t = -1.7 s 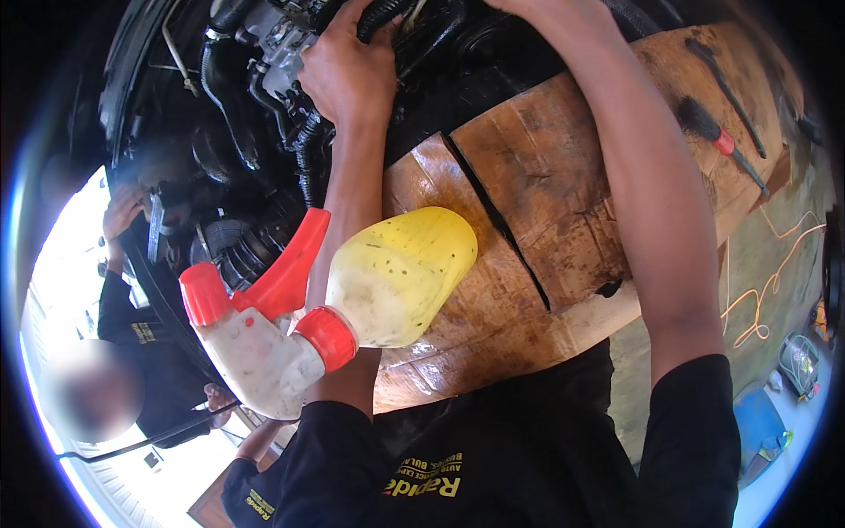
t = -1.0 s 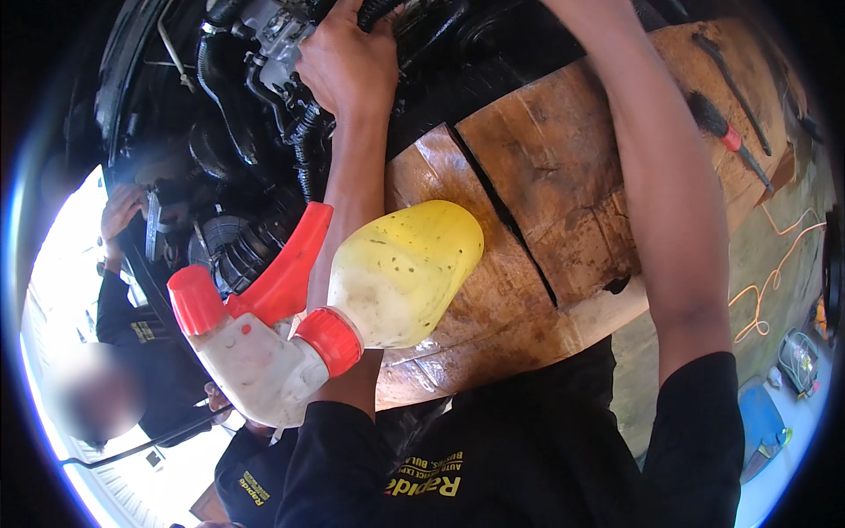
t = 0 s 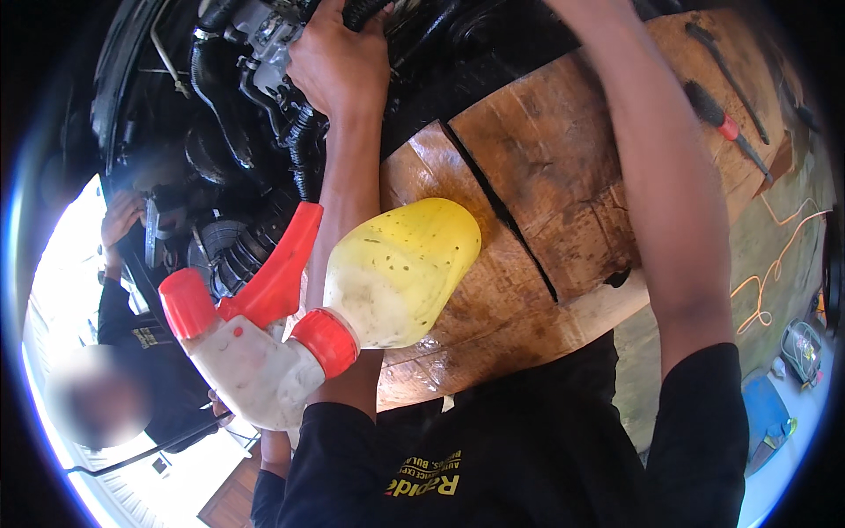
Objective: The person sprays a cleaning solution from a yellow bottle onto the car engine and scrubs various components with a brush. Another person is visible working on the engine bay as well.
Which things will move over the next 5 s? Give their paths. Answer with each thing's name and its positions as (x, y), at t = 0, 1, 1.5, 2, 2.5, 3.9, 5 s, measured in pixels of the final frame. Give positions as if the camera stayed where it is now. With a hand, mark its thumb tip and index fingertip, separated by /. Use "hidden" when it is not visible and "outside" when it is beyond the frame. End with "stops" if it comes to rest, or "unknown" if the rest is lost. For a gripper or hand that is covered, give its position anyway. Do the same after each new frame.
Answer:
yellow spray bottle with red and white trigger: (375, 286) (375, 286) (375, 286) (375, 286) (375, 286) (386, 270) (386, 273)
white and pink toothbrush: hidden (413, 3) (402, 7) outside hidden (739, 65) (706, 150)
black detailing brush with red collar: (729, 128) (729, 128) (729, 128) (729, 128) (729, 128) hidden (695, 247)
left hand: (373, 11)/outside (363, 17)/outside (371, 14)/outside (378, 7)/outside (378, 17)/(339, 1) (324, 226)/(283, 188) (686, 243)/(689, 229)
right hand: outside outside outside outside outside (720, 99)/(731, 94) (723, 158)/(726, 152)

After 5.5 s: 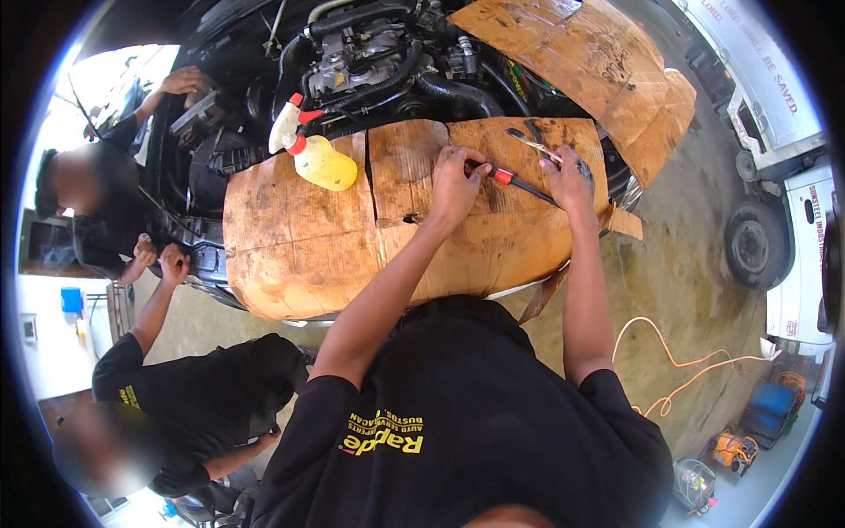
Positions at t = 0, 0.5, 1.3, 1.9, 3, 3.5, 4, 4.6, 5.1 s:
yellow spray bottle with red and white trigger: (318, 158) (318, 158) (333, 162) (340, 154) (355, 148) (357, 161) (362, 172) stops
white and pink toothbrush: (541, 149) (512, 173) (547, 147) (464, 134) (464, 148) (437, 65) (413, 69) (405, 76) (434, 75)
black detailing brush with red collar: (504, 177) (500, 185) (525, 171) (544, 161) stops
left hand: (484, 169)/(478, 162) (476, 180)/(471, 159) (343, 127)/(276, 106) (347, 107)/(341, 88) (366, 86)/(367, 93) (380, 100)/(378, 102) (379, 105)/(365, 101) (390, 101)/(381, 108) (394, 105)/(383, 112)
right hand: (539, 162)/(556, 155) (505, 193)/(522, 171) (557, 152)/(565, 142) (478, 139)/(480, 136) (475, 158)/(476, 157) (424, 75)/(416, 87) (401, 82)/(400, 88) (398, 93)/(396, 88) (420, 88)/(414, 83)

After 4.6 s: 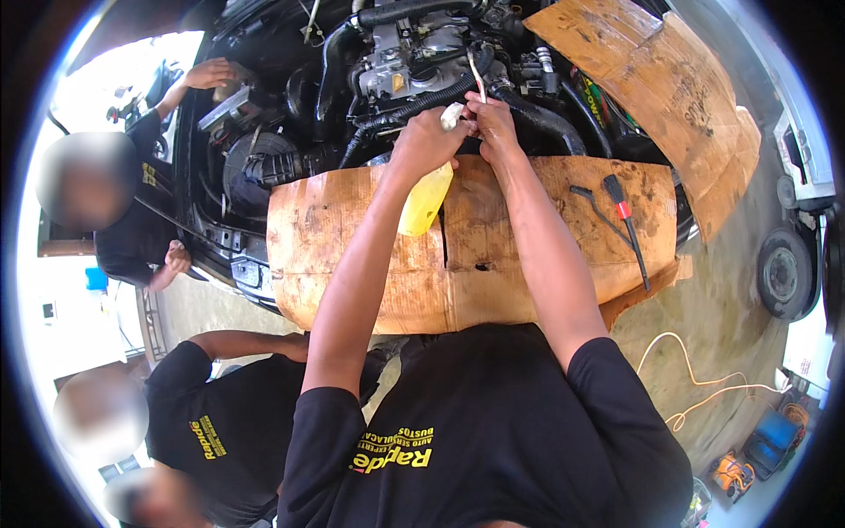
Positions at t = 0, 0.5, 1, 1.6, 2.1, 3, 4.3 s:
yellow spray bottle with red and white trigger: (426, 191) (433, 200) (431, 204) (434, 205) (421, 223) (441, 226) (432, 232)
white and pink toothbrush: (478, 82) (510, 85) (517, 78) (495, 70) (491, 74) (480, 76) (492, 71)
left hand: (469, 120)/(454, 124) (476, 130)/(460, 132) (468, 134)/(452, 130) (472, 135)/(454, 132) (430, 135)/(423, 149) (474, 164)/(461, 159) (463, 155)/(450, 164)
right hand: (470, 103)/(466, 94) (494, 98)/(487, 91) (507, 86)/(496, 88) (484, 85)/(481, 79) (482, 89)/(480, 83) (476, 88)/(471, 88) (488, 87)/(488, 84)

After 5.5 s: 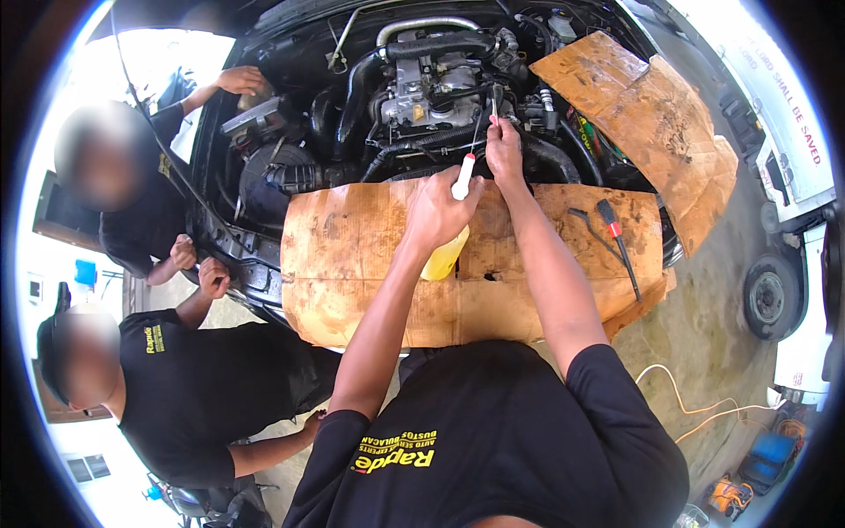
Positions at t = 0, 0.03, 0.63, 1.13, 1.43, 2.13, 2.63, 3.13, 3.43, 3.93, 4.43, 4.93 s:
yellow spray bottle with red and white trigger: (446, 247) (449, 245) (447, 211) (440, 195) (447, 207) (436, 204) (426, 199) (404, 210) (401, 195) (422, 215) (400, 198) (431, 202)
white and pink toothbrush: (495, 110) (498, 109) (488, 107) (507, 89) (505, 89) (539, 112) (517, 107) (668, 182) (647, 526) outside outside (699, 389)
left hand: (481, 181)/(467, 186) (482, 181)/(468, 187) (478, 140)/(465, 146) (479, 143)/(468, 151) (480, 140)/(471, 149) (474, 137)/(463, 149) (465, 136)/(452, 148) (401, 157)/(404, 152) (446, 139)/(448, 133) (474, 141)/(475, 136) (434, 149)/(436, 145) (445, 156)/(445, 152)
right hand: (491, 124)/(491, 117) (492, 124)/(493, 114) (496, 115)/(499, 103) (522, 86)/(516, 82) (515, 85)/(512, 83) (545, 112)/(547, 112) (519, 104)/(523, 106) (673, 207)/(680, 208) (647, 515)/(641, 517) outside (669, 525)/outside (693, 392)/(700, 383)

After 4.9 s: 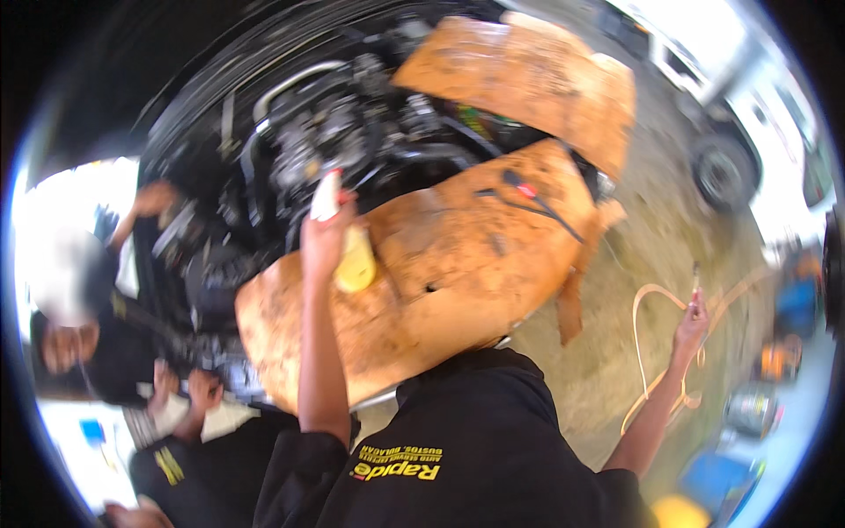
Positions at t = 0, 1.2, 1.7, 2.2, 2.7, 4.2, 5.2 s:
yellow spray bottle with red and white trigger: (350, 253) (343, 237) (347, 237) (343, 247) (343, 240) (351, 203) (359, 201)
white and pink toothbrush: (696, 290) (408, 132) (400, 130) (401, 130) (391, 115) (374, 117) (375, 120)
left hand: (343, 207)/(343, 202) (354, 210)/(355, 208) (357, 208)/(357, 207) (351, 213)/(351, 209) (351, 212)/(350, 210) (345, 145)/(352, 159) (355, 154)/(356, 154)
right hand: (691, 296)/(693, 284) (414, 132)/(415, 129) (404, 128)/(400, 120) (402, 129)/(402, 124) (401, 111)/(396, 107) (378, 105)/(374, 104) (365, 110)/(377, 113)

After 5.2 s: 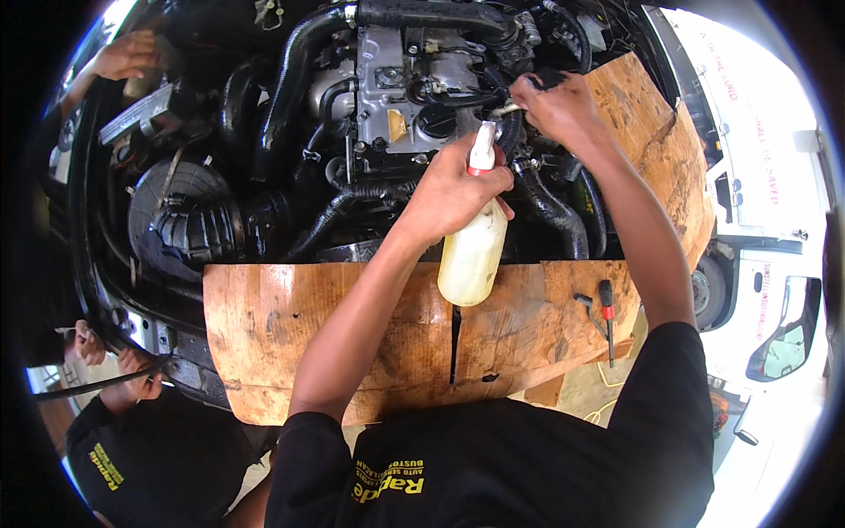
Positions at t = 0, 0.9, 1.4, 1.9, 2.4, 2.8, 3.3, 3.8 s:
left hand: (509, 178)/(500, 170) (511, 177)/(500, 182) (515, 178)/(506, 185) (517, 179)/(507, 184) (523, 183)/(512, 187) stops
right hand: (511, 90)/(515, 100) (521, 106)/(512, 90) (531, 125)/(517, 103) (531, 132)/(518, 108) (523, 129)/(512, 111) (522, 129)/(516, 112) (525, 137)/(521, 111) (529, 133)/(518, 107)

